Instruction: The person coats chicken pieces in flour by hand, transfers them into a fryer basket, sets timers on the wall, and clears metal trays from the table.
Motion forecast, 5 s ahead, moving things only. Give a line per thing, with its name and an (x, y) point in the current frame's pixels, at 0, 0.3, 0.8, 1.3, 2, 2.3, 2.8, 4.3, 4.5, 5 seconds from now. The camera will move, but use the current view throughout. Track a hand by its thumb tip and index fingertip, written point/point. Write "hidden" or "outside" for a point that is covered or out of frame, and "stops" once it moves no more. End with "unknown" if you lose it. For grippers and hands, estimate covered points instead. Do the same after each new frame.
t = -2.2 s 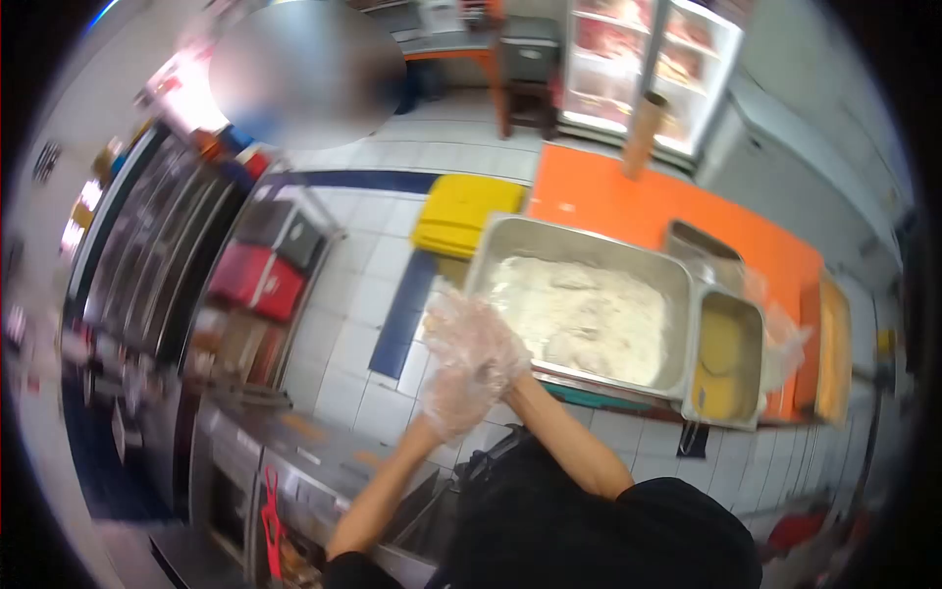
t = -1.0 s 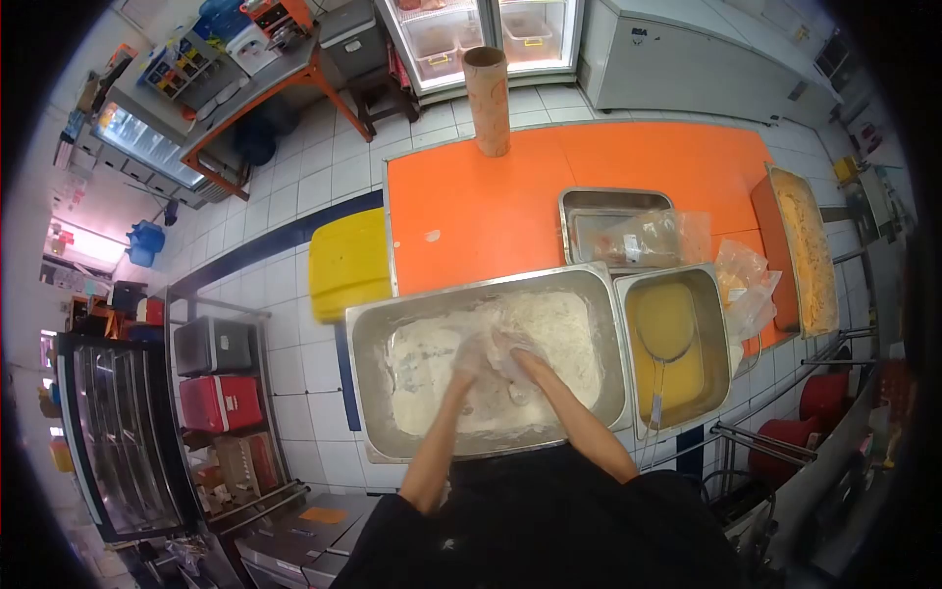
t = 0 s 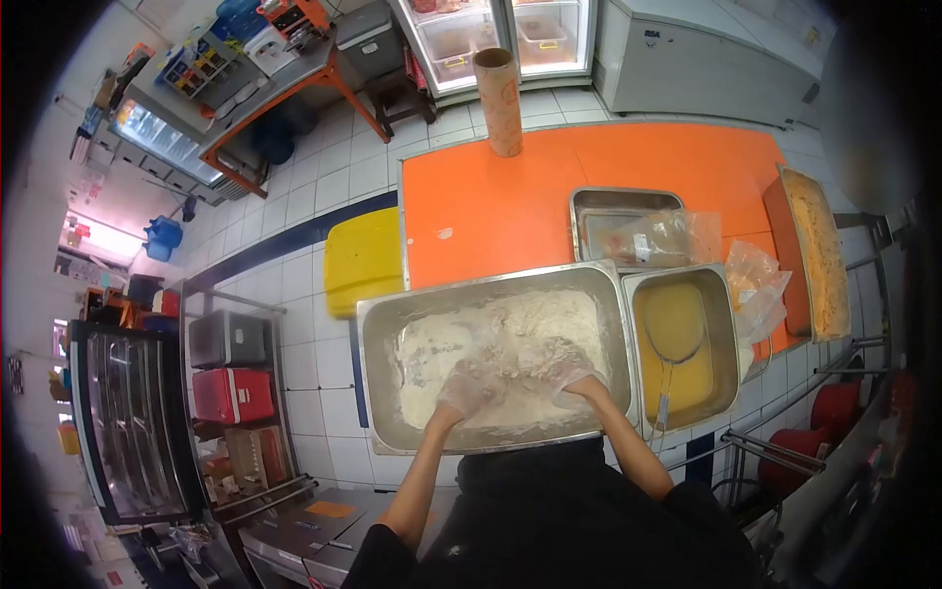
flour-coated chicken piece: (518, 371) (511, 357) (526, 348) (517, 383) (498, 356) (486, 360) outside hidden hidden hidden
left hand: (501, 390)/(495, 387) (500, 380)/(494, 378) (508, 345)/(492, 340) (510, 369)/(491, 365) (483, 369)/(476, 365) (482, 365)/(472, 354) (285, 575)/(281, 576) (377, 546)/(358, 543) (523, 464)/(506, 446) (504, 390)/(500, 381)
right hand: (538, 380)/(537, 351) (533, 362)/(536, 341) (564, 351)/(568, 339) (529, 389)/(538, 380) (517, 354)/(518, 350) (503, 371)/(505, 353) (315, 548)/(302, 529) (383, 467)/(375, 472) (488, 405)/(473, 410) (516, 400)/(523, 392)

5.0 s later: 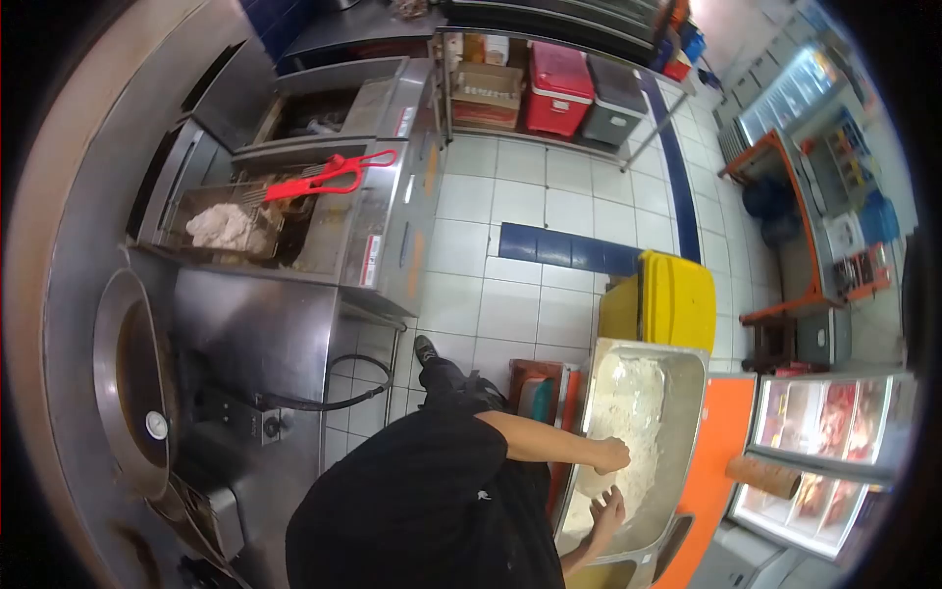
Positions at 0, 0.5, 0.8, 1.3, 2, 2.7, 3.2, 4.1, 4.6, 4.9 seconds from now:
wire fryer basket with red handle: (233, 224) (233, 224) (227, 222) (206, 218) (227, 225) (230, 232) (213, 248) hidden hidden hidden
left hand: (609, 467)/(614, 462) (392, 316)/(397, 308) (311, 388)/(317, 383) (409, 431)/(416, 426) (383, 415)/(383, 412) (412, 395)/(420, 398) (403, 420)/(409, 419) outside outside unknown
right hand: (622, 494)/(614, 490) (311, 206)/(314, 190) (245, 192)/(269, 194) (229, 196)/(247, 197) (273, 207)/(290, 203) (280, 233)/(297, 228) (256, 243)/(259, 236) (346, 581)/(341, 573) outside unknown

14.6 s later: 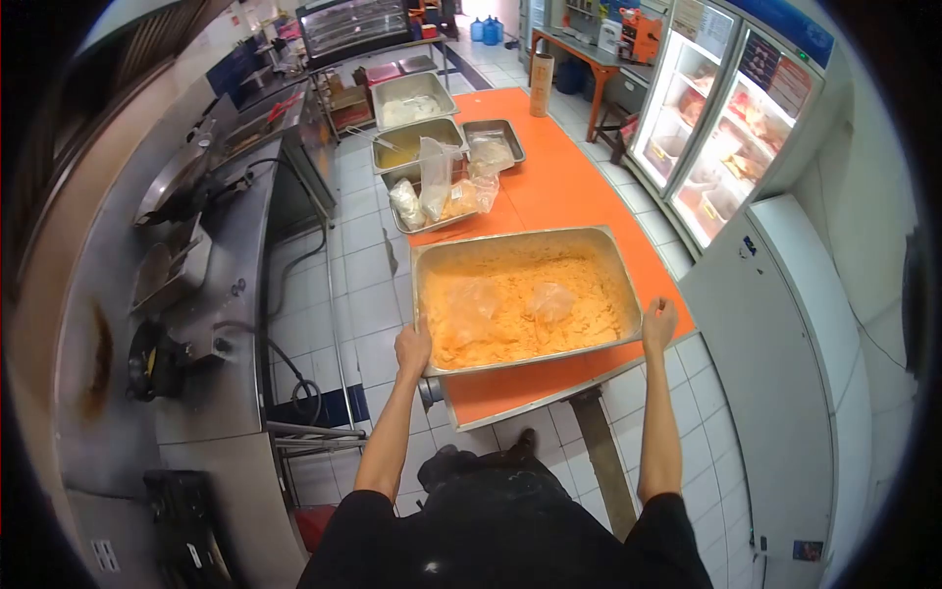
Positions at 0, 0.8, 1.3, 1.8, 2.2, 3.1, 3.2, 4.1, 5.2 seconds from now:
metal tray of orange breading: (525, 300) (591, 372) (673, 464) (605, 415) (590, 360) hidden hidden hidden hidden
left hand: (424, 315)/(421, 334) (453, 386)/(448, 399) (585, 483)/(577, 496) (513, 422)/(507, 428) (480, 371)/(473, 371) unknown
right hand: (658, 296)/(664, 299) (673, 373)/(673, 383) (728, 494)/(732, 507) (637, 428)/(638, 434) (587, 376)/(595, 371) unknown

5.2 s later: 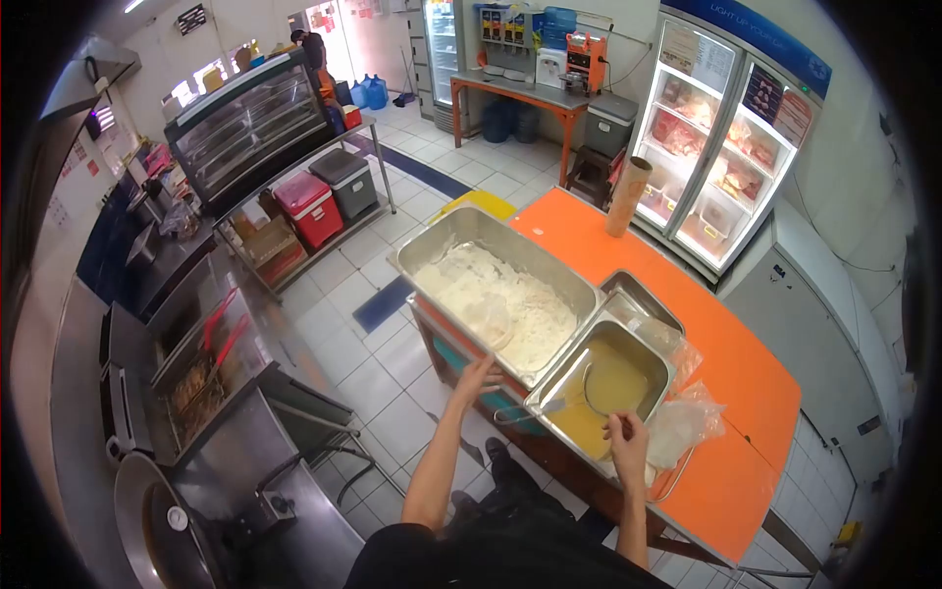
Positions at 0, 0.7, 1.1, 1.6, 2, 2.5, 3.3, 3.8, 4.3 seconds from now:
large metal tray of white flour: (495, 292) (436, 310) (421, 294) (721, 416) (821, 547) (769, 527) (692, 481) hidden hidden
left hand: (492, 357)/(496, 363) (357, 332)/(358, 325) (342, 301)/(344, 259) (717, 420)/(724, 372) (782, 498)/(782, 490) (773, 474)/(779, 449) (773, 471)/(771, 449) (767, 472)/(774, 449) (768, 494)/(772, 472)
right hand: (614, 416)/(610, 419) (527, 338)/(526, 336) (538, 406)/(535, 399) (764, 502)/(767, 491) unknown

